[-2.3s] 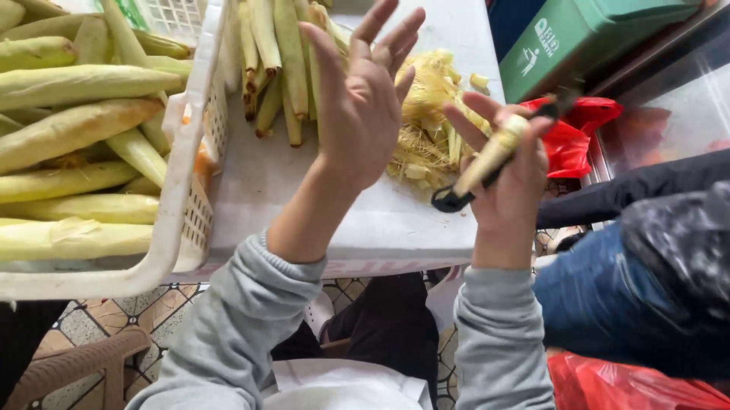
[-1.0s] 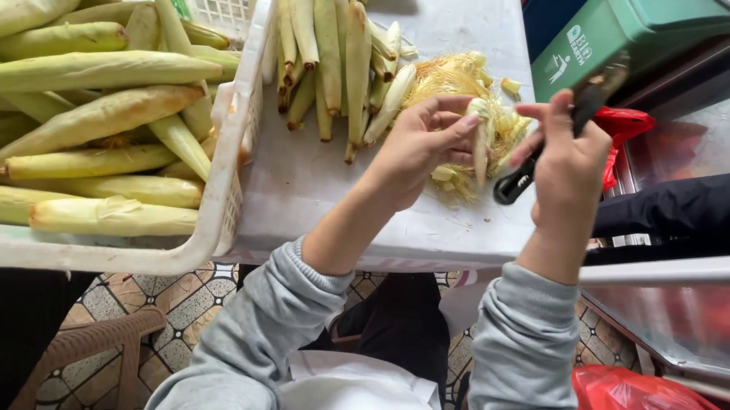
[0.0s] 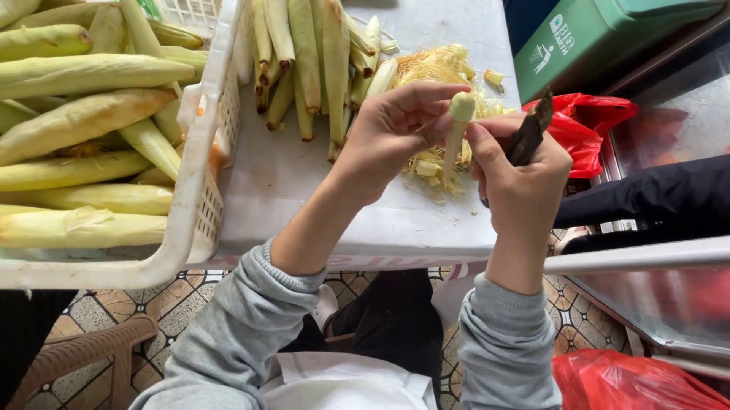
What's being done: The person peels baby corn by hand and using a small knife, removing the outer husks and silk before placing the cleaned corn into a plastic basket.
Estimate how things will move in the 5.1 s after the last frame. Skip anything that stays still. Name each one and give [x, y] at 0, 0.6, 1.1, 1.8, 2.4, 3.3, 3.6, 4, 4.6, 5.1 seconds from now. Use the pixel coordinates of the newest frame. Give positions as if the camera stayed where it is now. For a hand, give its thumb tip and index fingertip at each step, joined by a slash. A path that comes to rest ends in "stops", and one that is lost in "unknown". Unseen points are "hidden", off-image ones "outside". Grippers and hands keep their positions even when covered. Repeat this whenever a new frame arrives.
black utility knife: [522, 146] [524, 143] [503, 149] [488, 144] [512, 137] [507, 144] [482, 152] [486, 194] [512, 88] [526, 86]
peeled baby corn: [456, 134] [433, 129] [434, 138] [441, 142] [444, 125] [455, 134] [437, 146] [386, 253] outside hidden
left hand: [454, 126]/[465, 93] [431, 115]/[442, 91] [434, 117]/[445, 95] [448, 127]/[452, 101] [436, 117]/[444, 96] [399, 152]/[405, 140] [441, 166]/[437, 140] [373, 276]/[383, 263] outside outside
right hand: [471, 124]/[468, 133] [521, 103]/[500, 100] [463, 132]/[466, 131] [463, 136]/[457, 146] [470, 121]/[481, 99] [488, 112]/[481, 112] [453, 130]/[452, 126] [475, 169]/[462, 169] [505, 71]/[481, 85] [500, 81]/[479, 99]

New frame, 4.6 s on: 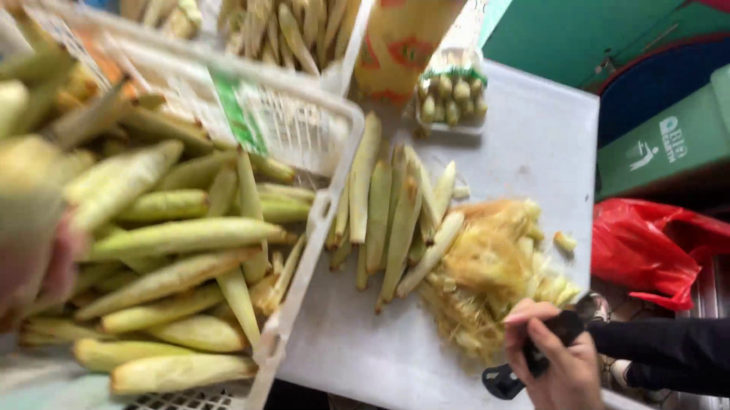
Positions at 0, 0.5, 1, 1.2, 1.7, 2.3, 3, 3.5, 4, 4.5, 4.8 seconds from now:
black utility knife: [542, 347] [565, 298] [602, 307] [599, 305] [593, 281] [601, 300] [589, 309] [534, 339] [535, 354] [532, 346] [524, 349]
brown-tinged unhusked baby corn: [165, 281] [165, 281] [165, 281] [165, 281] [165, 281] [165, 281] [156, 264] [86, 160] outside stops
long green unhusked baby corn: [182, 238] [182, 238] [182, 238] [182, 238] [182, 238] [182, 238] [182, 238] [182, 238] [182, 238] [182, 238] [218, 247]
left hand: [55, 175]/[56, 190] [187, 27]/[169, 20] [168, 18]/[149, 24] [138, 10]/outside [433, 228]/[417, 243] [179, 296]/[161, 279] [94, 272]/[134, 276] [227, 291]/[226, 296] [146, 272]/[234, 242] [180, 348]/[200, 330] [223, 285]/[223, 220]
right hand: [540, 330]/[517, 325] [542, 283]/[520, 287] [568, 300]/[548, 308] [572, 300]/[551, 307] [578, 250]/[557, 258] [581, 265]/[563, 273] [570, 270]/[550, 279] [523, 299]/[502, 308] [525, 313]/[506, 323] [523, 305]/[501, 313] [518, 303]/[498, 310]

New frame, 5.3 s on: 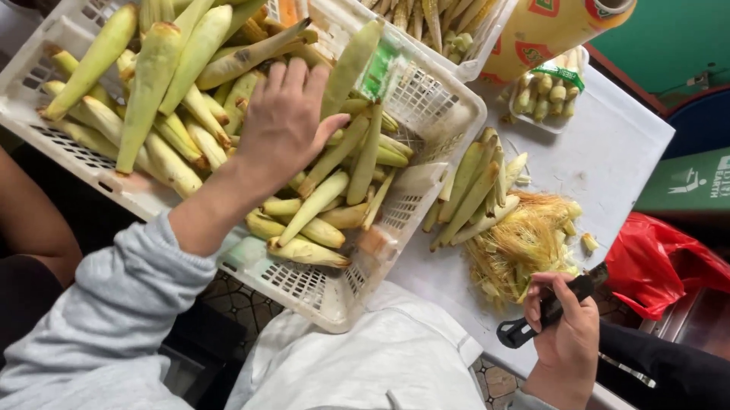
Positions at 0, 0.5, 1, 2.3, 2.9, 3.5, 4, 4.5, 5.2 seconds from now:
black utility knife: [553, 305] [547, 288] [562, 298] [541, 214] [592, 251] [581, 241] [563, 235] [562, 233] [537, 211]
long green unhusked baby corn: [349, 71] [342, 88] stops
small yellowish unhusked baby corn: hidden hidden hidden [472, 209] [480, 217] [481, 209] [472, 209] [476, 207] [475, 188]
left hand: [345, 119]/[321, 78] [376, 191]/[382, 184] [363, 181]/[376, 170] [460, 219]/[460, 208] [469, 223]/[477, 206] [465, 222]/[473, 208] [466, 218]/[468, 211] [467, 209]/[477, 197] [472, 198]/[483, 191]
right hand: [555, 277]/[536, 280] [546, 262]/[528, 263] [563, 270]/[545, 273] [500, 215]/[501, 189] [527, 227]/[560, 207] [519, 210]/[533, 194] [512, 200]/[517, 186] [499, 208]/[525, 182] [484, 194]/[495, 181]

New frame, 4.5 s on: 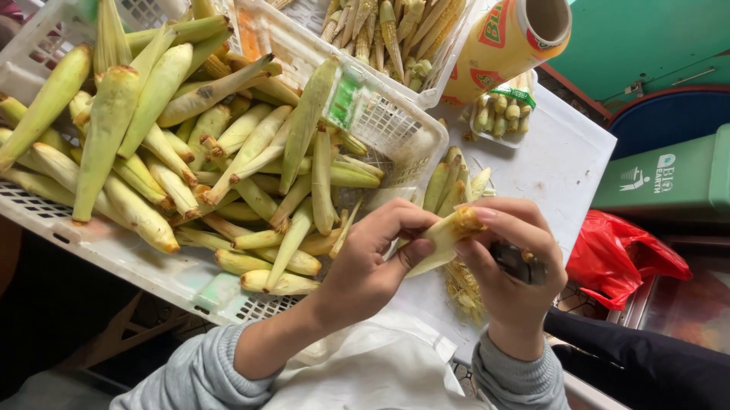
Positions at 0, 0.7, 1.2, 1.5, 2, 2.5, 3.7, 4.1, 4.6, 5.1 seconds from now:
black utility knife: [519, 262] [497, 239] [520, 243] [521, 245] [529, 269] [522, 291] [455, 241] [479, 274] [500, 243] [459, 194]
small yellowish unhusked baby corn: [440, 241] [444, 222] [476, 231] [474, 240] [360, 147] [365, 177] stops
light green unhusked baby corn: [290, 244] [290, 244] [290, 244] [290, 244] [290, 244] hidden [383, 184] [430, 203] [490, 216] [448, 198]
pale tapered unhusked baby corn: [323, 181] [323, 181] [323, 181] [323, 181] [323, 181] [323, 181] [323, 181] [323, 181] [355, 181] [369, 181]
left hand: [433, 242]/[441, 230] [437, 230]/[447, 222] [464, 244]/[470, 206] [454, 246]/[462, 240] [368, 156]/[357, 143] [304, 228]/[327, 193] [374, 214]/[378, 199] [425, 239]/[425, 227] [421, 198]/[421, 178] [361, 202]/[360, 164]
right hand: [462, 240]/[482, 216] [448, 225]/[457, 213] [473, 232]/[489, 205] [472, 239]/[493, 210] [519, 246]/[518, 234] [510, 270]/[503, 262] [443, 213]/[449, 175] [472, 254]/[471, 214] [499, 212]/[494, 213] [434, 187]/[450, 184]

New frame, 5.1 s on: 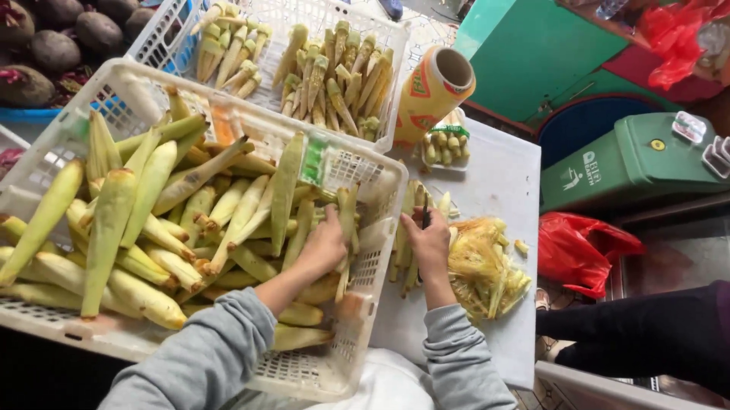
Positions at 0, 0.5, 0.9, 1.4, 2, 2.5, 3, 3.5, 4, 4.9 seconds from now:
black utility knife: [425, 216] [437, 248] [468, 221] [438, 213] [460, 241] [431, 261] [419, 263] [414, 268] [416, 273] [451, 260]
long green unhusked baby corn: [286, 189] [286, 189] [286, 189] [286, 189] [286, 189] [360, 212] [364, 209] [354, 208] [363, 213] [395, 207]
pale tapered unhusked baby corn: [347, 219] [377, 222] [437, 219] [421, 220] [422, 213] stops
left hand: [343, 243]/[334, 209] [376, 258]/[380, 229] [340, 266]/[332, 249] [325, 262]/[322, 258] [333, 260]/[331, 260] [357, 217]/[348, 188] [382, 231]/[381, 218] [389, 237]/[386, 220] [392, 243]/[392, 221] [365, 202]/[314, 153]
right hand: [403, 214]/[416, 210] [417, 233]/[418, 202] [446, 201]/[449, 201] [415, 209]/[437, 198] [438, 221]/[453, 207] [399, 260]/[396, 227] [392, 258]/[389, 234] [391, 256]/[388, 237] [403, 252]/[389, 244] [435, 240]/[429, 222]

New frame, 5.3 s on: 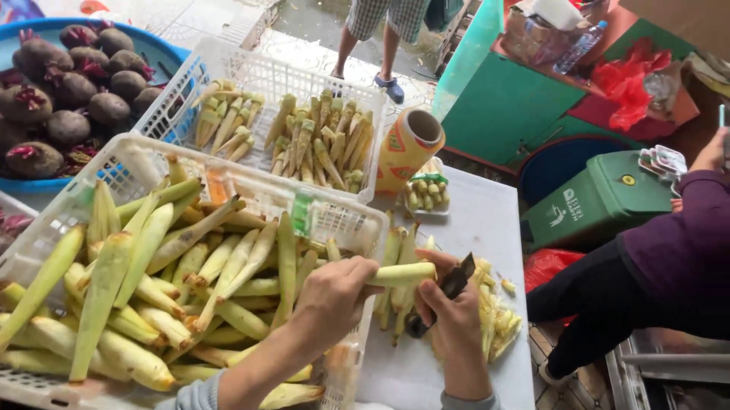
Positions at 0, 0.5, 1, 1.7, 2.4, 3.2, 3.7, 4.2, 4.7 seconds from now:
black utility knife: [443, 294] [452, 291] [458, 302] [453, 301] [453, 309] [446, 308] [453, 308] [454, 308] [464, 303]
long green unhusked baby corn: [382, 276] [420, 284] [419, 297] [428, 286] [430, 298] [422, 301] [428, 294] [429, 297] [429, 302]
left hand: [385, 284]/[376, 277] [401, 292]/[404, 294] [398, 298]/[408, 304] [414, 320]/[417, 324] [415, 316]/[420, 324] [417, 324]/[423, 311] [424, 311]/[427, 299] [421, 308]/[429, 301] [399, 300]/[395, 276]
right hand: [426, 285]/[418, 256] [434, 278]/[432, 270] [435, 303]/[436, 276] [441, 294]/[430, 265] [430, 311]/[425, 290] [427, 308]/[420, 290] [430, 303]/[428, 285] [431, 302]/[426, 287] [455, 285]/[457, 280]

